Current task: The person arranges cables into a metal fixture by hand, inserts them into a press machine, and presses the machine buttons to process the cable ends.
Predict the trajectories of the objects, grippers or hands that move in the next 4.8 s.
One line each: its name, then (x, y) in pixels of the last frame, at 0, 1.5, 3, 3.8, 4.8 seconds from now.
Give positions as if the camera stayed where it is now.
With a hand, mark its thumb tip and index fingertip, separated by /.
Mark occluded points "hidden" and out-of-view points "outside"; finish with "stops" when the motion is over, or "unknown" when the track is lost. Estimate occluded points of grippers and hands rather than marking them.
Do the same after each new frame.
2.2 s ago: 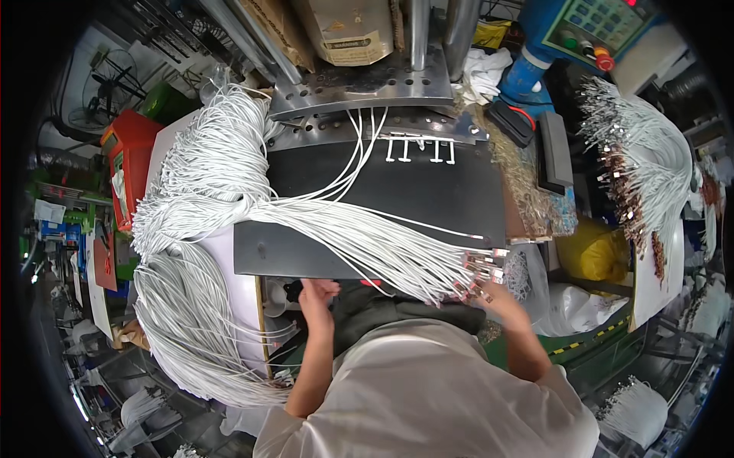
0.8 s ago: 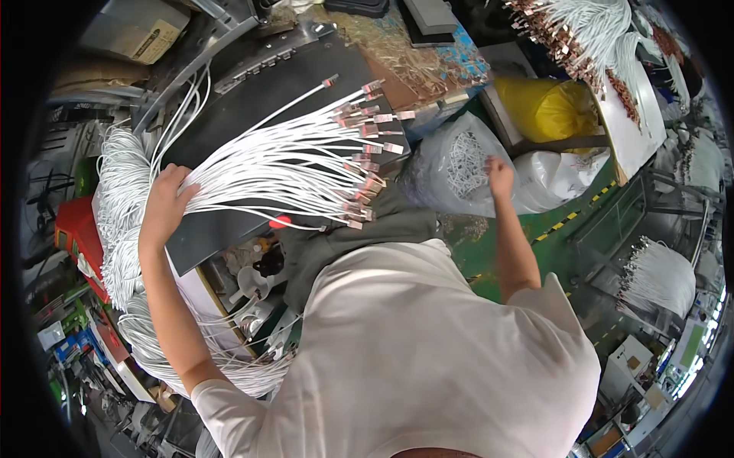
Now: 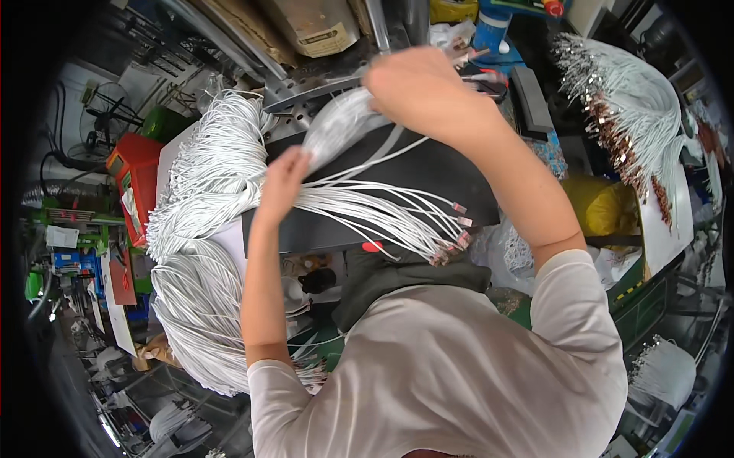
metal fixture bar: (402, 107) (402, 107) (398, 119) (399, 124) (409, 123)
large bundle of white cables: (344, 160) (362, 184) (400, 213) stops
bunch of four white cables: hidden (403, 214) (396, 170) stops
left hand: (307, 160)/(308, 161) (407, 186)/(415, 203) (413, 150)/(412, 151) (402, 136)/(407, 144) (394, 142)/(402, 153)
right hand: (380, 109)/(369, 79) (435, 166)/(414, 153) (422, 123)/(410, 123) (413, 139)/(409, 128) (422, 140)/(420, 130)

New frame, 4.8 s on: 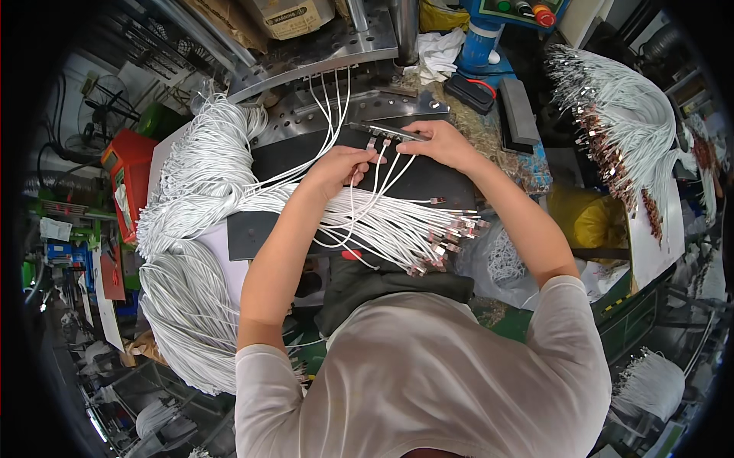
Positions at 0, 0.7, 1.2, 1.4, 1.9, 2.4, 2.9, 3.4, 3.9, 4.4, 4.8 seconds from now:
metal fixture bar: (388, 132) (394, 147) (384, 151) (384, 151) (384, 151) (366, 139) hidden hidden hidden hidden hidden
metal fixture bar: hidden (332, 69) (338, 67) (340, 78) (348, 113) (390, 115) stops
white plastic runner: hidden hidden hidden hidden (359, 125) (386, 129) stops
bunch of four white cables: (335, 114) (335, 114) (308, 106) (275, 103) (233, 175) hidden hidden hidden hidden hidden hidden
bunch of four white cables: (376, 183) (392, 191) (390, 192) (390, 192) (390, 192) (374, 164) (339, 90) (340, 127) stops
left hand: (373, 150)/(381, 161) (359, 144)/(360, 162) (333, 107)/(340, 115) (311, 112)/(322, 120) (250, 173)/(252, 185) (396, 190)/(385, 184) (352, 106)/(345, 111) (325, 88)/(318, 91) (327, 80)/(319, 63) (300, 259)/(319, 267) (288, 264)/(296, 267)
right hand: (401, 149)/(401, 138) (409, 132)/(409, 125) (357, 53)/(357, 40) (353, 54)/(354, 42) (380, 103)/(385, 91) (411, 138)/(410, 130) (366, 39)/(369, 29) (340, 86)/(342, 68) (342, 84)/(349, 68) (537, 177)/(526, 178) (448, 267)/(452, 247)

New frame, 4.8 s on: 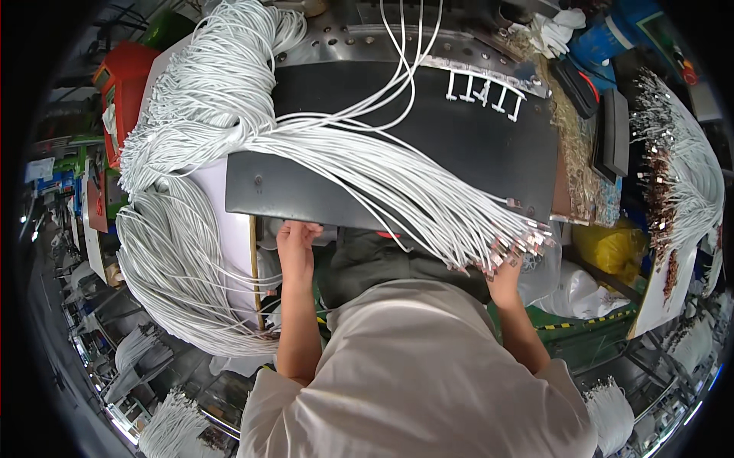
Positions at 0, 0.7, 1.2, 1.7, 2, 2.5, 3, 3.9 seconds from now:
white plastic runner: (484, 92) (484, 92) (484, 92) (596, 232) hidden hidden hidden hidden
large bundle of white cables: (396, 183) (396, 183) (396, 183) (396, 183) (415, 168) (425, 187) (411, 181) (411, 181)
bunch of four white cables: hidden hidden hidden hidden hidden (439, 111) (429, 93) (437, 94)
left hand: (297, 214)/(307, 220) (299, 214)/(307, 219) (396, 238)/(395, 204) (377, 134)/(379, 108) (353, 127)/(349, 109) (436, 123)/(434, 105) (350, 101)/(348, 92) (355, 89)/(347, 89)
right hand: (480, 257)/(490, 238) (480, 244)/(488, 220) (570, 201)/(559, 191) (612, 229)/(601, 223) (509, 268)/(511, 269) (464, 162)/(461, 108) (480, 132)/(471, 106) (517, 144)/(514, 115)

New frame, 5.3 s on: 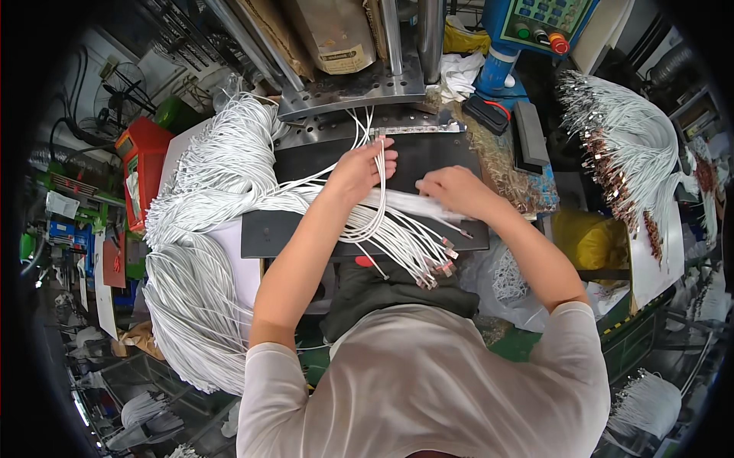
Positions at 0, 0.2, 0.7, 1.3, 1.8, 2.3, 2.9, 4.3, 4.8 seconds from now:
metal fixture bar: (413, 129) (406, 129) (404, 137) (410, 140) (411, 152) (415, 143) (417, 145) (413, 165) (413, 165)
bunch of four white cables: (361, 132) (361, 132) (361, 132) (361, 132) (361, 132) (361, 132) (361, 132) (349, 107) (210, 189)
bunch of four white cables: (382, 183) (390, 179) (390, 191) (397, 193) (397, 197) (400, 190) (401, 192) (412, 204) (412, 204)
left hand: (386, 146)/(397, 148) (393, 148)/(400, 149) (408, 166)/(406, 170) (418, 172)/(419, 176) (412, 168)/(415, 175) (402, 165)/(405, 172) (399, 167)/(401, 179) (353, 112)/(362, 122) (190, 175)/(195, 191)
right hand: (428, 190)/(426, 188) (435, 139)/(433, 130) (423, 157)/(417, 156) (426, 152)/(422, 146) (425, 162)/(420, 153) (424, 162)/(422, 153) (426, 165)/(428, 155) (378, 59)/(379, 55) (403, 111)/(408, 96)

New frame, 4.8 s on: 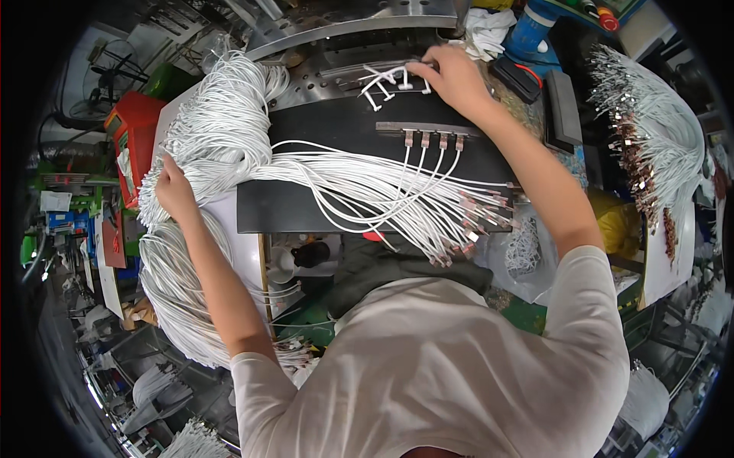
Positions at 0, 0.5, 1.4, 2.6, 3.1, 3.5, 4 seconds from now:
metal fixture bar: (376, 70) (421, 92) stops
metal fixture bar: (427, 128) (405, 114) hidden (353, 34) (353, 34) hidden hidden
white plastic runner: (392, 85) (428, 102) stops
bunch of four white cables: (424, 172) (412, 150) (368, 101) (365, 94) stops
left hand: (172, 154)/(181, 169) (427, 184)/(419, 179) (386, 53)/(375, 63) (336, 232)/(353, 250) (296, 222)/(306, 220) (297, 218)/(306, 223) (297, 224)/(305, 230)
right hand: (413, 67)/(419, 50) (451, 121)/(449, 110) (393, 20)/(394, 10) (551, 123)/(546, 109) (460, 222)/(463, 218) (468, 220)/(468, 217) (464, 225)/(460, 214)

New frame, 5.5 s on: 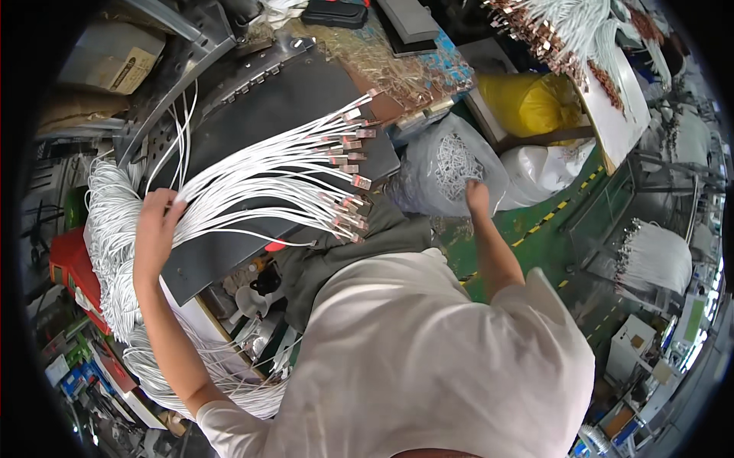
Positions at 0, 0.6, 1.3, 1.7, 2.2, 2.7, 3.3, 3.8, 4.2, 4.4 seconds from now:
large bundle of white cables: (275, 177) (256, 197) stops
bunch of four white cables: hidden (231, 122) (240, 116) (264, 149) (253, 140) (261, 147) (262, 149) (264, 147) (270, 151) (264, 144)
left hand: (177, 211)/(173, 200) (217, 157)/(214, 150) (221, 147)/(225, 159) (271, 149)/(291, 153) (235, 100)/(248, 94) (270, 110)/(271, 117) (260, 115)/(263, 124) (261, 115)/(262, 125) (266, 115)/(266, 125) (252, 120)/(255, 129)
right hand: (462, 180)/(467, 185) (283, 124)/(248, 87) (293, 94)/(283, 88) (259, 101)/(252, 96) (297, 78)/(276, 63) (273, 74)/(267, 83) (273, 85)/(269, 84) (278, 88)/(272, 82) (271, 100)/(271, 90) (269, 92)/(273, 85)

